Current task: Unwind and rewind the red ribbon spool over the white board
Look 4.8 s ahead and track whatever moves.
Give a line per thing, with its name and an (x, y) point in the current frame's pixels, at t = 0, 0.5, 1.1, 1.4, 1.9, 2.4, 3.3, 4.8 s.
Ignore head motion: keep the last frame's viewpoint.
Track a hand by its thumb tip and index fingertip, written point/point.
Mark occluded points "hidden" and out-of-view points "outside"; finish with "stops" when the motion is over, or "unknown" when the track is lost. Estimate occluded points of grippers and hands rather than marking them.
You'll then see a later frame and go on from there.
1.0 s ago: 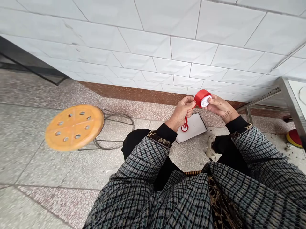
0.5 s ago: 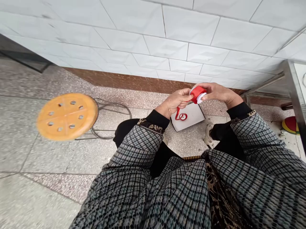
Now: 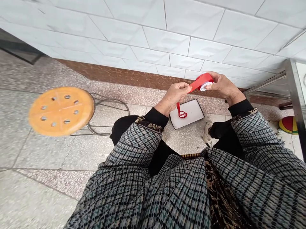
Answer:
large red ribbon spool with white core: (205, 82) (203, 84) (198, 84) (197, 89) (202, 86) (199, 85) stops
left hand: (195, 86)/(189, 90) (191, 83)/(184, 89) (196, 85)/(192, 84) (195, 93)/(191, 91) (193, 90)/(187, 93) (192, 88)/(187, 93) (193, 89)/(189, 88) (193, 89)/(184, 95)
right hand: (203, 89)/(200, 78) (203, 88)/(199, 82) (201, 86)/(199, 84) (200, 94)/(193, 86) (202, 93)/(199, 81) (202, 89)/(195, 82) stops

